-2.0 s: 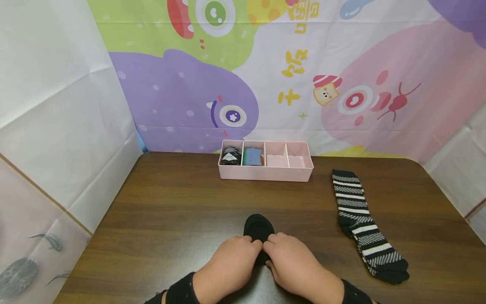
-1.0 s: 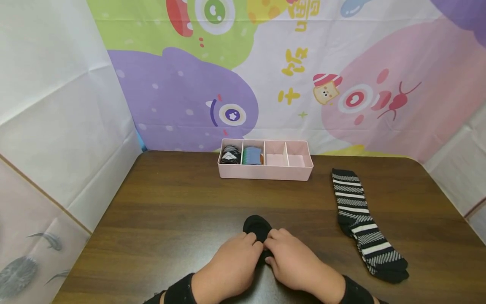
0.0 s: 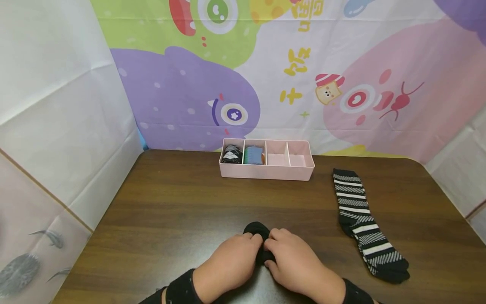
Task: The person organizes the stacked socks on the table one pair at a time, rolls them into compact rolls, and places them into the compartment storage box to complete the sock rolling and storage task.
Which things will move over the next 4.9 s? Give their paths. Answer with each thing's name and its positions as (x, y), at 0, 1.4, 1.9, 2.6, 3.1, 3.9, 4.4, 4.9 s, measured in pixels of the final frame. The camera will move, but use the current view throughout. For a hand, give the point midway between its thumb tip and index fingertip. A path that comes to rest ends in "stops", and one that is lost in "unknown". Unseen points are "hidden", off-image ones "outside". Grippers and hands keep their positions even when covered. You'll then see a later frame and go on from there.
pair of plain black socks: (263, 241) (263, 243) (261, 248) stops
right hand: (261, 253) (262, 252) (261, 249) (262, 247) (262, 241) (261, 251) stops

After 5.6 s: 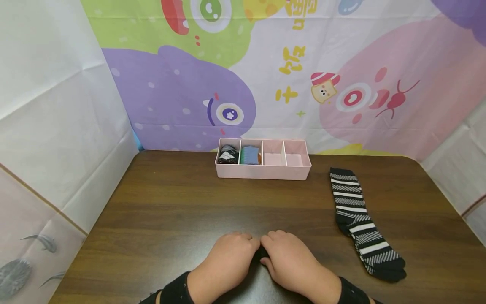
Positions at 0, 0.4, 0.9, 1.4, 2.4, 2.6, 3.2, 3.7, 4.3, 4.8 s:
left hand: (252, 246) (252, 245) (250, 247) (248, 247) (257, 260) (258, 261) (256, 258) (254, 259) (233, 220) (220, 157)

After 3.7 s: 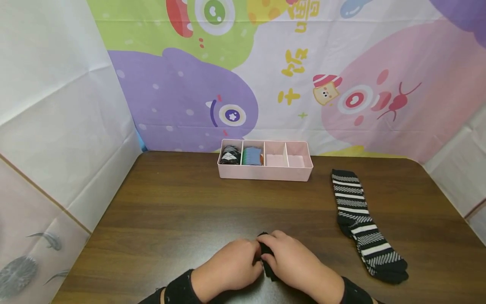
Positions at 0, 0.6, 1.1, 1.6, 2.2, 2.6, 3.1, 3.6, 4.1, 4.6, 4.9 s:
pair of plain black socks: (267, 252) (265, 253) (265, 252) (265, 252) (265, 253) (264, 254) (266, 248) (281, 178) (276, 155) (269, 158) (267, 155)
left hand: (256, 259) (235, 220) (222, 157) (224, 148) stops
right hand: (256, 244) (255, 246) (255, 246) (255, 246) (255, 246) (254, 249) (257, 243) (271, 171) (271, 148) (269, 155) (267, 158)

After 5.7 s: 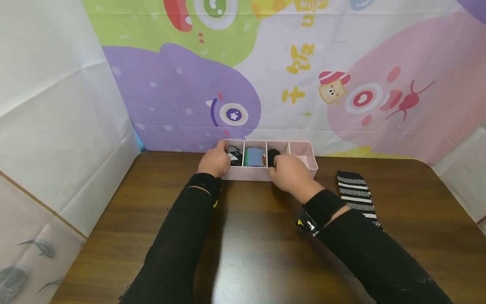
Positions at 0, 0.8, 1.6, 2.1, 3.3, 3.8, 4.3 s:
pair of black-and-white striped socks: (363, 209) (363, 209) (369, 230) (366, 232) (312, 253) (286, 254) (273, 253)
left hand: (224, 151) (242, 142) (364, 269) (360, 273) unknown
right hand: (271, 170) (323, 198) (348, 196) (347, 198) (307, 220) (285, 219) (271, 216)

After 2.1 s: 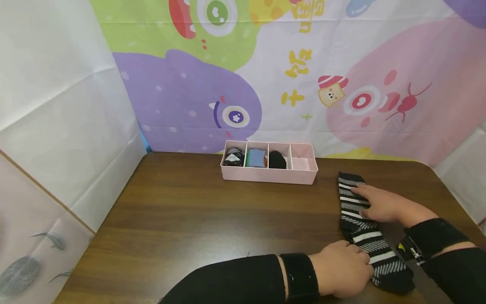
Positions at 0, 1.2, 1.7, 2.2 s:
pair of black-and-white striped socks: (363, 231) (308, 254) (279, 252) (267, 252)
right hand: (347, 199) (307, 219) (285, 218) (271, 215)

